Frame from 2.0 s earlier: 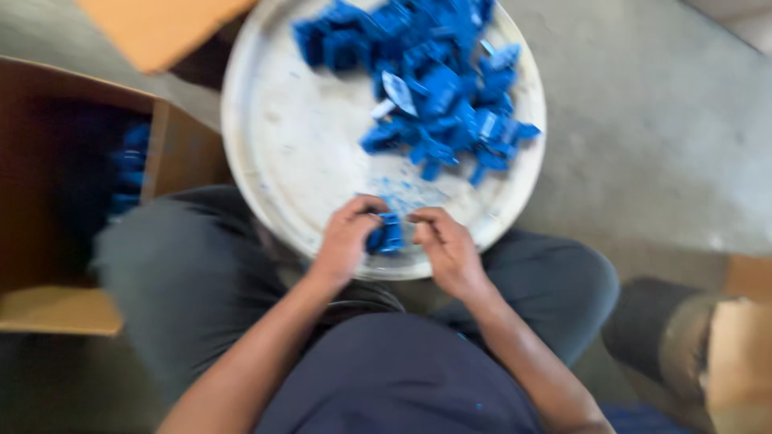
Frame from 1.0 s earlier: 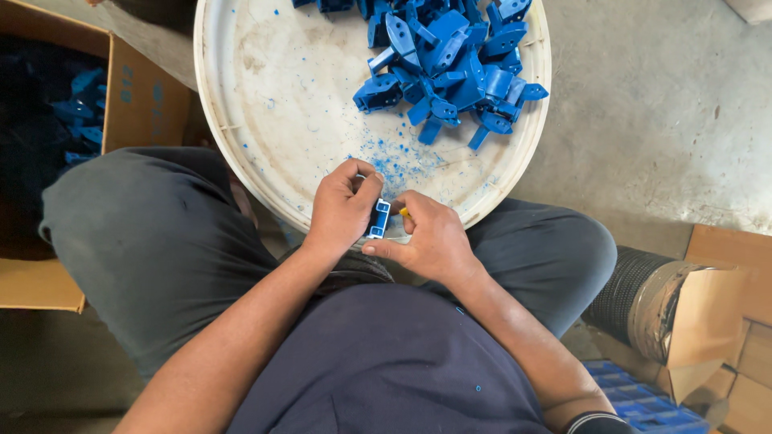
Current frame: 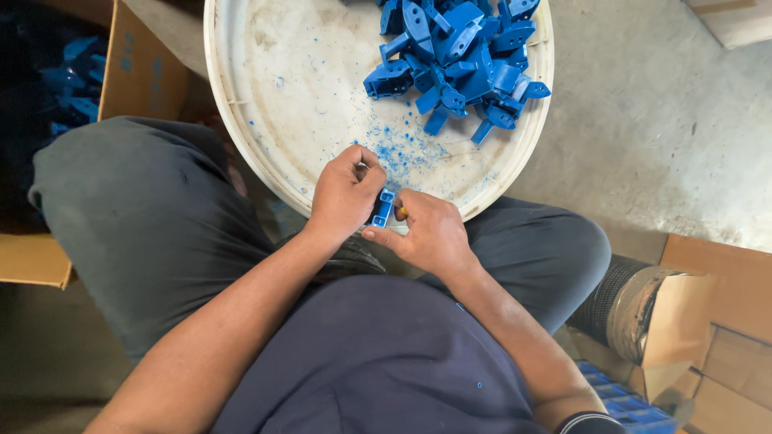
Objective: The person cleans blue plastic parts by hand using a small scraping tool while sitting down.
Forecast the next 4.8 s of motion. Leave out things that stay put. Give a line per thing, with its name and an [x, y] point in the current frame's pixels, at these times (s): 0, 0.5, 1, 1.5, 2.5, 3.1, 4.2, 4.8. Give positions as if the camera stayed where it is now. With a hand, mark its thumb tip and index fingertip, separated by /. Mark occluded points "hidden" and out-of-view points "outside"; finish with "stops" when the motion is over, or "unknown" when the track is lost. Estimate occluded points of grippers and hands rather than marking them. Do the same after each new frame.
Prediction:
blue plastic part: [382, 207] [387, 208] [393, 207] [381, 208] [381, 206] [379, 206] [379, 196] [383, 191]
yellow-handled scraping tool: [402, 212] [401, 234] [433, 207] [415, 201] [412, 201] [409, 202] [413, 202] [400, 198]
left hand: [379, 169]/[377, 175] [382, 172]/[380, 177] [390, 164]/[390, 195] [376, 163]/[383, 184] [378, 164]/[379, 190] [376, 164]/[381, 190] [365, 156]/[363, 185] [376, 159]/[368, 188]
right hand: [364, 237]/[405, 220] [370, 234]/[409, 240] [410, 212]/[417, 202] [376, 221]/[410, 207] [374, 218]/[409, 210] [371, 217]/[406, 207] [381, 213]/[406, 213] [371, 215]/[400, 200]

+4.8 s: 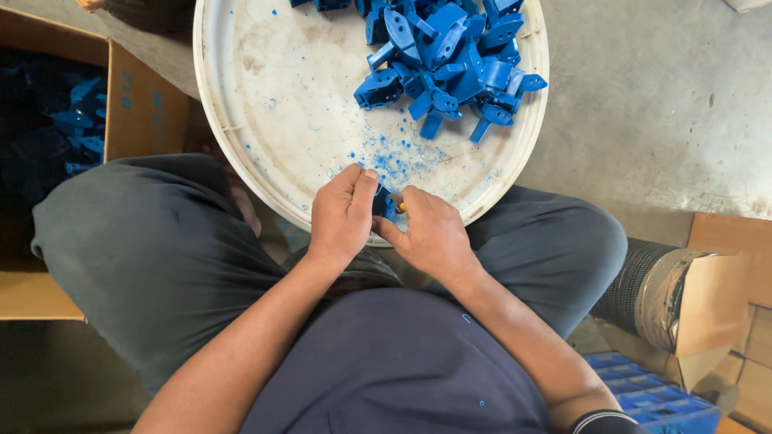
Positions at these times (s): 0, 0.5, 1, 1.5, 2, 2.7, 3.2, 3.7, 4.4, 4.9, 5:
blue plastic part: [381, 203] [380, 204] [367, 201] [380, 200] [375, 198] [377, 197] [367, 209] stops
yellow-handled scraping tool: [401, 206] [395, 206] [406, 210] [400, 212] [397, 214] [397, 220] [399, 209] [393, 212] stops
left hand: [370, 172]/[366, 201] [370, 172]/[363, 200] [365, 178]/[363, 190] [372, 196]/[367, 191] [371, 198]/[365, 194] [374, 195]/[367, 192] [364, 173]/[366, 192] [370, 174]/[368, 198] stops
right hand: [373, 227]/[401, 207] [373, 225]/[400, 216] [374, 223]/[401, 216] [366, 225]/[399, 222] [367, 223]/[399, 222] [370, 218]/[399, 228] [361, 243]/[396, 211] [356, 253]/[392, 216] [353, 259]/[393, 217] [352, 250]/[387, 221] [355, 253]/[390, 219]

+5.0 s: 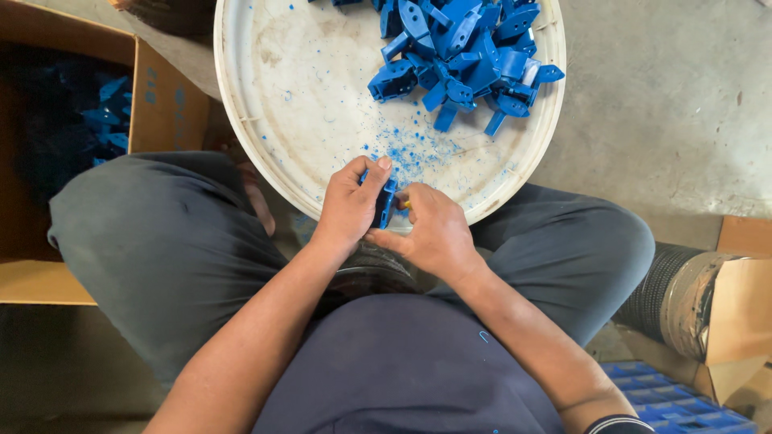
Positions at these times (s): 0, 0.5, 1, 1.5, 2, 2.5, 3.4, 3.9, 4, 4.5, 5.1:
blue plastic part: [384, 201] [383, 200] [385, 197] [381, 190] [377, 185] [384, 182] [391, 198] [387, 199] [385, 196] [385, 183] [386, 185]
yellow-handled scraping tool: [407, 204] [401, 201] [403, 203] [401, 208] [407, 215] [416, 201] [415, 185] [403, 188] [399, 194] [420, 194] [414, 196]
left hand: [387, 159]/[385, 185] [384, 158]/[383, 183] [385, 154]/[382, 178] [377, 145]/[377, 173] [360, 142]/[364, 165] [357, 151]/[365, 154] [381, 153]/[387, 168] [388, 156]/[382, 175] [383, 155]/[380, 174] [380, 149]/[373, 159] [384, 150]/[373, 165]
right hand: [370, 239]/[403, 207] [368, 233]/[400, 206] [370, 231]/[400, 203] [369, 226]/[400, 209] [374, 217]/[409, 224] [384, 209]/[413, 209] [427, 180]/[430, 186] [405, 184]/[418, 188] [403, 193]/[415, 196] [387, 215]/[408, 189] [385, 214]/[412, 195]

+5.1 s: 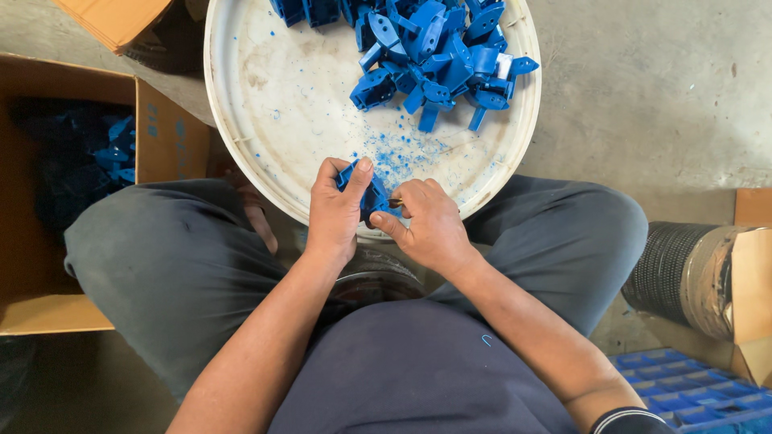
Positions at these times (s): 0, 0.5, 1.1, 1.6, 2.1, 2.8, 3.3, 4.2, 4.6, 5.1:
blue plastic part: [369, 195] [371, 194] [374, 204] [374, 206] [374, 201] [367, 215] [368, 214] stops
yellow-handled scraping tool: [397, 203] [397, 206] [457, 197] [453, 195] [403, 209] [389, 212] [383, 212] [387, 214] [388, 212] [389, 223]
left hand: [363, 163]/[356, 177] [372, 162]/[359, 182] [380, 169]/[365, 187] [381, 171]/[369, 186] [366, 172]/[367, 168] [363, 176]/[364, 177] [364, 177]/[365, 176] stops
right hand: [370, 222]/[396, 202] [370, 222]/[392, 202] [369, 233]/[393, 205] [369, 239]/[402, 225] [377, 216]/[389, 202] [355, 251]/[388, 215] [355, 241]/[391, 221] [355, 238]/[391, 219] [356, 238]/[392, 223] [357, 239]/[395, 228]

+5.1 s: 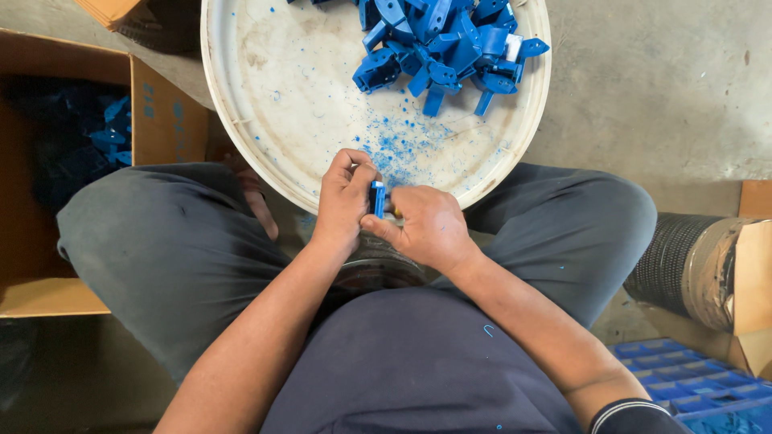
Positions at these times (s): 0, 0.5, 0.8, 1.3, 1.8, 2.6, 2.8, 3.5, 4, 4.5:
blue plastic part: [378, 199] [377, 197] [377, 198] [381, 195] [380, 197] [387, 195] [387, 195] [388, 196] [381, 174] [384, 172]
yellow-handled scraping tool: [396, 211] [396, 211] [393, 217] [413, 186] [411, 187] [410, 190] [410, 192] [405, 205] [411, 190] [405, 193]
left hand: [371, 170]/[370, 167] [368, 168]/[369, 164] [367, 165]/[363, 161] [368, 158]/[377, 172] [368, 159]/[373, 178] [375, 161]/[378, 184] [376, 161]/[378, 186] [378, 163]/[377, 189] [372, 169]/[372, 172] [379, 178]/[372, 180]
right hand: [363, 226]/[401, 216] [363, 225]/[404, 217] [363, 226]/[404, 223] [388, 197]/[405, 188] [371, 222]/[406, 190] [370, 227]/[407, 193] [370, 226]/[408, 197] [377, 217]/[409, 208] [380, 203]/[407, 198] [376, 201]/[408, 207]

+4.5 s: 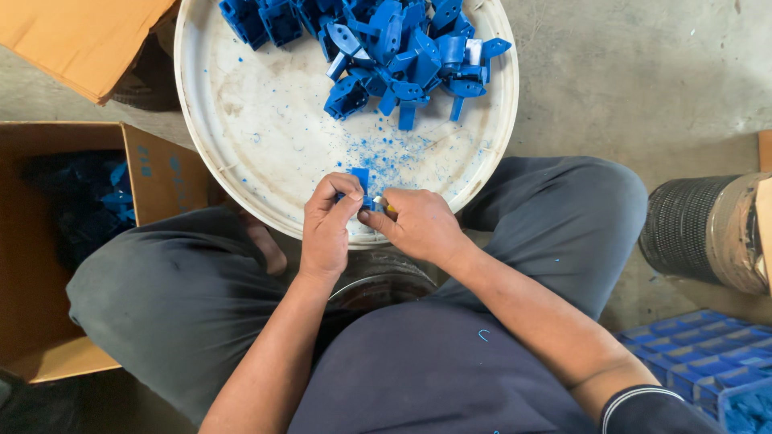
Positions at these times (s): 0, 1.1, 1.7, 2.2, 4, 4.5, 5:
blue plastic part: [362, 190] [353, 216] [355, 215] [356, 214] [519, 288] [552, 311] [361, 220]
yellow-handled scraping tool: [388, 206] [362, 216] [363, 216] [365, 215] [549, 274] [582, 308] [387, 214]
left hand: [358, 197]/[352, 200] [338, 172]/[344, 199] [342, 172]/[348, 198] [343, 172]/[348, 199] [526, 274]/[507, 270] [550, 273]/[546, 288] [355, 182]/[356, 202]
right hand: [360, 219]/[394, 218] [366, 216]/[365, 214] [365, 219]/[365, 215] [366, 219]/[366, 215] [547, 282]/[545, 265] [585, 307]/[576, 303] [362, 260]/[377, 210]

